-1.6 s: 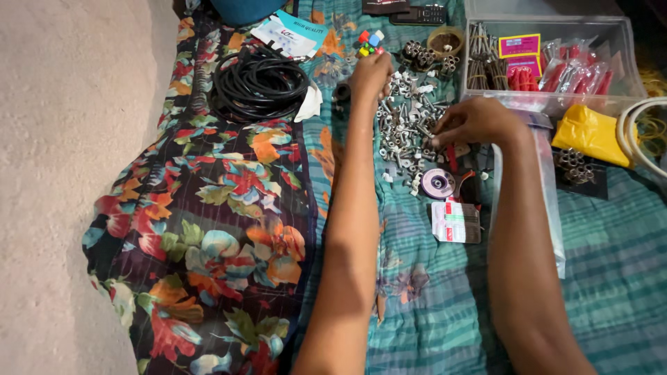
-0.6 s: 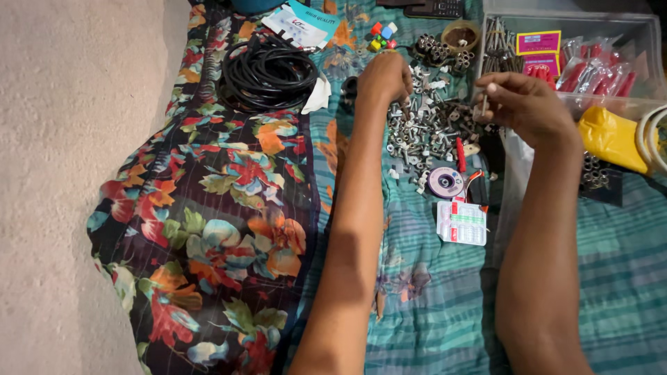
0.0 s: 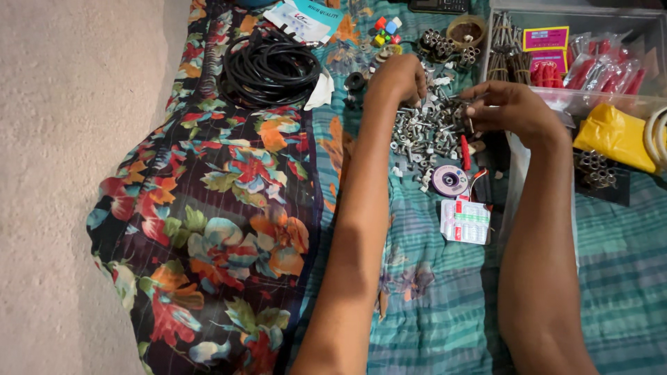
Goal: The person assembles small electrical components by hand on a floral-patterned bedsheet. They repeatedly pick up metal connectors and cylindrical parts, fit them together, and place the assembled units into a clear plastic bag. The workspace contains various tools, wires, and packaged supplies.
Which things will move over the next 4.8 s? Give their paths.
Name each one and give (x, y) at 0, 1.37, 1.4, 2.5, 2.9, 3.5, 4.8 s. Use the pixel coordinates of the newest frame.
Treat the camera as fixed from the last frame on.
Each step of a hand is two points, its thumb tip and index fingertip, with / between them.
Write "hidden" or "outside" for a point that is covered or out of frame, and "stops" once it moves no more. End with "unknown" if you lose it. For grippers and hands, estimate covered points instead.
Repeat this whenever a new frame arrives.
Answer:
small bunch of silver bolts: (470, 122) hidden hidden hidden hidden (445, 82) (456, 67)
left hand: (412, 104)/(420, 94) (449, 80)/(451, 67) (442, 76)/(445, 63) (401, 63)/(402, 67) (414, 78)/(415, 77) (447, 62)/(450, 55) (454, 57)/(455, 47)
right hand: (472, 112)/(464, 98) (481, 82)/(480, 68) (481, 82)/(479, 67) (466, 94)/(472, 86) (450, 109)/(450, 97) (465, 83)/(459, 72) (465, 68)/(463, 59)

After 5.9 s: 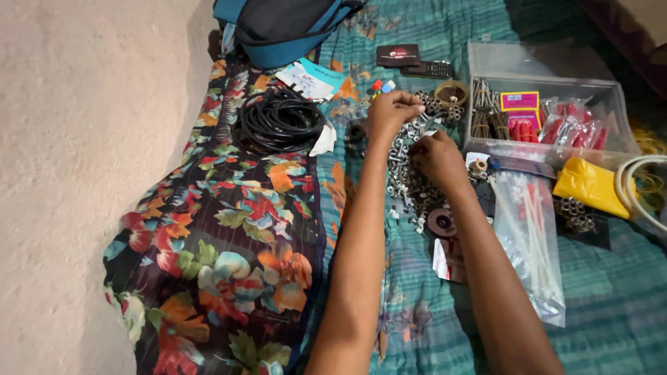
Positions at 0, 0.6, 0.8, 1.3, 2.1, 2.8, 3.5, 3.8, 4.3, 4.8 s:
small bunch of silver bolts: (427, 117) (425, 119) (424, 119) (418, 116) (435, 115) (444, 117) (448, 120) (454, 128) (436, 113) (434, 114)
left hand: (422, 108)/(418, 103) (421, 113)/(418, 107) (420, 114)/(416, 110) (416, 108)/(412, 104) (430, 109)/(427, 104) (439, 118)/(439, 111) (438, 118)/(441, 112) (442, 129)/(443, 123) (427, 113)/(426, 110) (425, 113)/(424, 109)
right hand: (417, 157)/(414, 148) (414, 161)/(413, 148) (418, 160)/(422, 151) (428, 160)/(422, 149) (439, 129)/(446, 117) (452, 120)/(459, 114) (456, 121)/(455, 114) (457, 134)/(455, 124) (449, 178)/(432, 167) (430, 198)/(423, 186)

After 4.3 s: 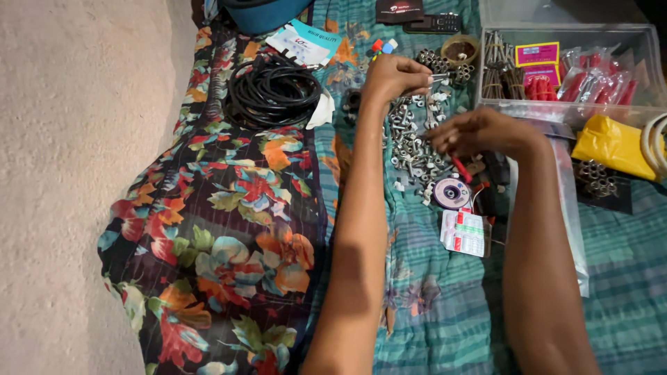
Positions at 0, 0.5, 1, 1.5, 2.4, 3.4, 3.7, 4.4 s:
small bunch of silver bolts: (439, 77) (437, 78) (423, 78) (416, 72) (414, 74) (406, 65) (405, 63) (402, 58)
left hand: (428, 78)/(428, 74) (427, 78)/(425, 73) (416, 78)/(414, 72) (408, 71)/(405, 69) (406, 74)/(403, 71) (397, 66)/(394, 61) (397, 64)/(393, 61) (393, 61)/(389, 56)
right hand: (454, 147)/(436, 136) (434, 170)/(426, 157) (425, 144)/(413, 137) (465, 119)/(449, 94) (424, 121)/(413, 105) (447, 149)/(430, 144) (462, 112)/(450, 102) (437, 131)/(422, 121)

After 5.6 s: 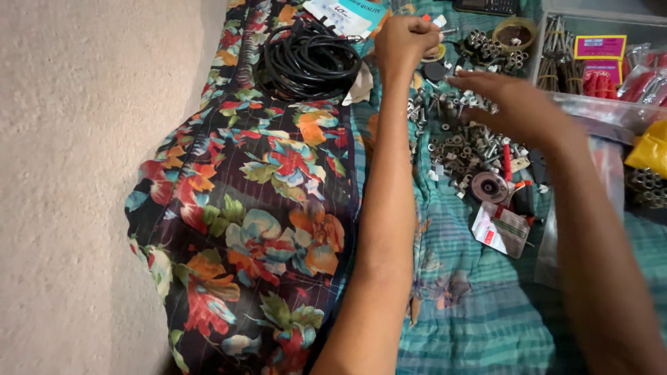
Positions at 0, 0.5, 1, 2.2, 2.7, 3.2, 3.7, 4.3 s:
small bunch of silver bolts: (448, 31) (443, 33) (434, 19) (441, 30) (457, 52) (474, 62) (485, 78) (490, 86)
red plastic stick: (507, 161) (507, 161) (507, 161) (507, 161) (507, 161) (507, 161) (473, 135) (447, 140)
left hand: (439, 35)/(433, 28) (436, 36)/(430, 31) (424, 21)/(421, 17) (429, 28)/(424, 22) (447, 50)/(443, 43) (462, 58)/(459, 53) (474, 75)/(474, 69) (477, 83)/(479, 77)
right hand: (462, 120)/(450, 84) (475, 123)/(453, 113) (496, 97)/(483, 78) (469, 121)/(444, 113) (469, 164)/(448, 169) (541, 108)/(509, 94) (511, 138)/(480, 117) (502, 133)/(489, 113)

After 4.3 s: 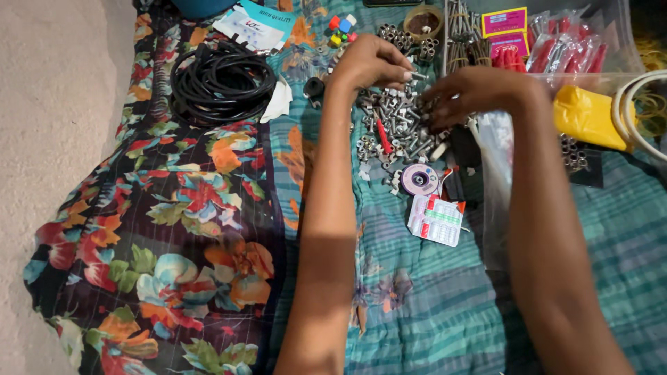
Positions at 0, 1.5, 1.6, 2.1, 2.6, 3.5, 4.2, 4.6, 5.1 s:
small bunch of silver bolts: (419, 76) (413, 63) (413, 63) (420, 67) (427, 64) (419, 47) (425, 54) stops
left hand: (405, 75)/(406, 68) (402, 63)/(401, 57) (402, 63)/(400, 57) (409, 66)/(408, 60) (413, 64)/(414, 57) (404, 46)/(404, 39) (411, 52)/(410, 47) stops
right hand: (436, 124)/(422, 104) (414, 119)/(406, 113) (427, 109)/(422, 106) (462, 63)/(455, 52) (459, 54)/(456, 50) (444, 112)/(443, 99) (435, 133)/(433, 115) (486, 119)/(474, 111) (479, 130)/(470, 119)

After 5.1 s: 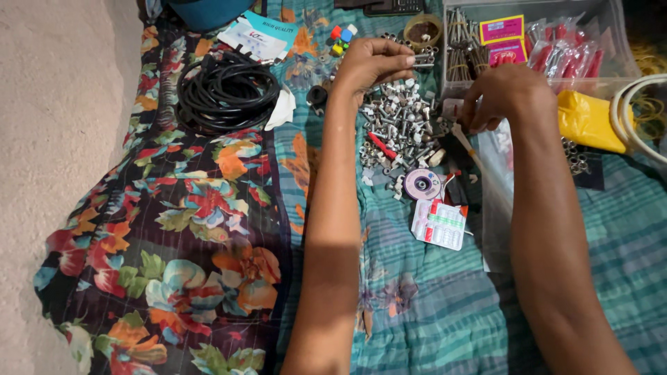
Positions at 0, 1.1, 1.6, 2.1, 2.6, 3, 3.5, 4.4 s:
small bunch of silver bolts: (424, 61) (434, 69) (429, 64) (422, 56) (410, 64) (413, 63) (423, 58) (462, 54)
left hand: (410, 58)/(409, 53) (421, 66)/(422, 59) (416, 61)/(416, 57) (408, 55)/(408, 50) (399, 62)/(398, 58) (400, 62)/(400, 57) (405, 56)/(406, 51) (456, 52)/(453, 50)
right hand: (478, 132)/(469, 121) (476, 104)/(492, 84) (465, 91)/(460, 88) (427, 112)/(428, 99) (426, 110)/(423, 97) (465, 74)/(450, 69) (444, 96)/(438, 89) (474, 48)/(470, 43)

